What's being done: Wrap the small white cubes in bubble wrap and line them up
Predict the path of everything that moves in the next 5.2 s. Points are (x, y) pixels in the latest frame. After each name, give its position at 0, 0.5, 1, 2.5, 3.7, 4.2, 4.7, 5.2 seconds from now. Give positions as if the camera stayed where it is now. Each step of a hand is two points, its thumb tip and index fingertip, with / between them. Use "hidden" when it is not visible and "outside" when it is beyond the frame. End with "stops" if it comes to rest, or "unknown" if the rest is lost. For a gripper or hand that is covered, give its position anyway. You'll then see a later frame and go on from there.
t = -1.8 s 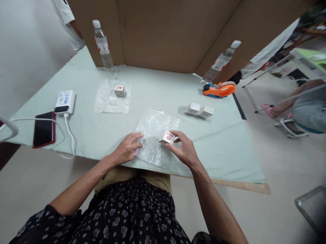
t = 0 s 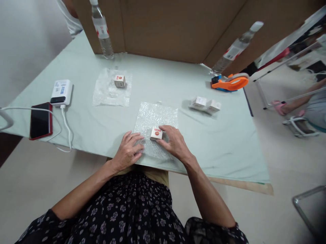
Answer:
clear bubble wrap sheet: (156, 130) (156, 130) (158, 126) (158, 124) (156, 121) (157, 120) (158, 121) (160, 120)
left hand: (140, 150)/(144, 149) (144, 148)/(147, 148) (148, 139)/(148, 141) (152, 131)/(149, 133) (145, 131)/(139, 130) (145, 133)/(141, 134) (145, 131)/(141, 131) (148, 129)/(146, 127)
right hand: (158, 139)/(157, 128) (158, 138)/(157, 128) (164, 149)/(165, 129) (169, 135)/(168, 132) (158, 134)/(156, 134) stops

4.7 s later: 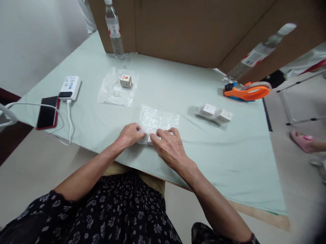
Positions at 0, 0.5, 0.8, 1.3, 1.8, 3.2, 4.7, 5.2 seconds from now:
small white cube box with red logo: (150, 140) (153, 140) (154, 141) (157, 142) (159, 142) hidden hidden hidden
clear bubble wrap sheet: (158, 125) (161, 125) (164, 125) (163, 128) (163, 131) (156, 128) (160, 128) (160, 129)
left hand: (144, 134)/(140, 133) (147, 132)/(145, 130) (150, 135)/(149, 132) (153, 137)/(153, 138) (153, 138)/(154, 138) (157, 142)/(157, 134) (155, 141)/(157, 137) (154, 141)/(161, 134)
right hand: (157, 138)/(154, 138) (156, 138)/(153, 139) (157, 139)/(153, 139) (167, 143)/(163, 138) (167, 142)/(179, 135) (156, 146)/(152, 138) (163, 123)/(168, 120) (158, 117)/(163, 121)

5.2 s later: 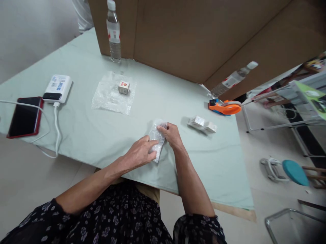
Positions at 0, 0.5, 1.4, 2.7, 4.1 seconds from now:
clear bubble wrap sheet: (158, 139) (156, 148) (152, 151) (152, 151) (149, 147)
left hand: (153, 151)/(159, 143) (153, 149)/(151, 139) (144, 156)/(153, 141) (151, 156)/(152, 143) (150, 144)/(151, 132)
right hand: (156, 127)/(160, 130) (157, 145)/(155, 144) (154, 155)/(153, 146) (156, 141)/(153, 144) (154, 140)/(151, 142)

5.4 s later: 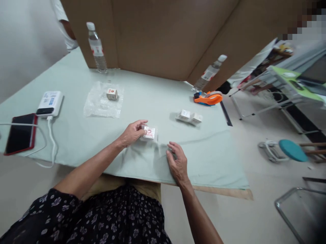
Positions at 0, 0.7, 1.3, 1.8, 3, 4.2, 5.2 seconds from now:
small white cube box with red logo: (149, 134) (173, 115) stops
clear bubble wrap sheet: (149, 134) (172, 116) stops
small white cube box with red logo: (112, 94) (112, 94) (112, 94) (115, 94) (129, 140) (129, 139) (127, 143)
clear bubble wrap sheet: (104, 100) (104, 100) (104, 100) (105, 101) (126, 139) (130, 128) (129, 129)
left hand: (147, 131)/(148, 121) (171, 112)/(170, 104) (114, 120)/(120, 111) (107, 115)/(111, 114) (112, 163)/(117, 160) (126, 135)/(126, 138) (126, 137)/(125, 139)
right hand: (168, 151)/(167, 146) (173, 154)/(170, 150) (162, 138)/(159, 135) (115, 97)/(115, 89) (129, 144)/(128, 134) (133, 138)/(136, 140) (129, 148)/(125, 143)

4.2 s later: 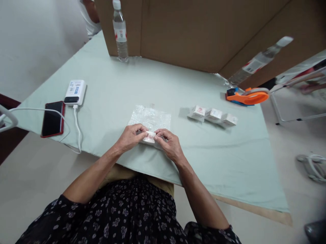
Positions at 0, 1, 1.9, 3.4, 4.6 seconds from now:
small white cube box with red logo: (150, 138) (148, 141) (145, 141) hidden (154, 144)
left hand: (147, 133)/(146, 135) (146, 134)/(145, 137) (134, 132)/(127, 134) (144, 140)/(149, 142) (150, 143)/(150, 143)
right hand: (155, 136)/(156, 139) (150, 147)/(145, 141) (146, 141)/(145, 140) (150, 147)/(149, 146) (157, 139)/(163, 128)

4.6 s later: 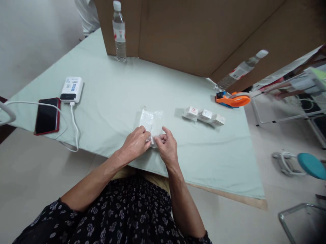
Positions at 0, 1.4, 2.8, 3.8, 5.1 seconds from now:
small white cube box with red logo: (152, 141) hidden hidden (144, 144) (147, 134)
clear bubble wrap sheet: (152, 127) (148, 128) (149, 128) (145, 144) (147, 132)
left hand: (148, 140)/(148, 140) (148, 140)/(151, 128) (149, 139)/(154, 135) (143, 147)/(147, 138) (146, 131)/(144, 118)
right hand: (156, 137)/(161, 127) (155, 132)/(154, 122) (148, 116)/(151, 119) (150, 147)/(144, 143) (150, 128)/(152, 118)

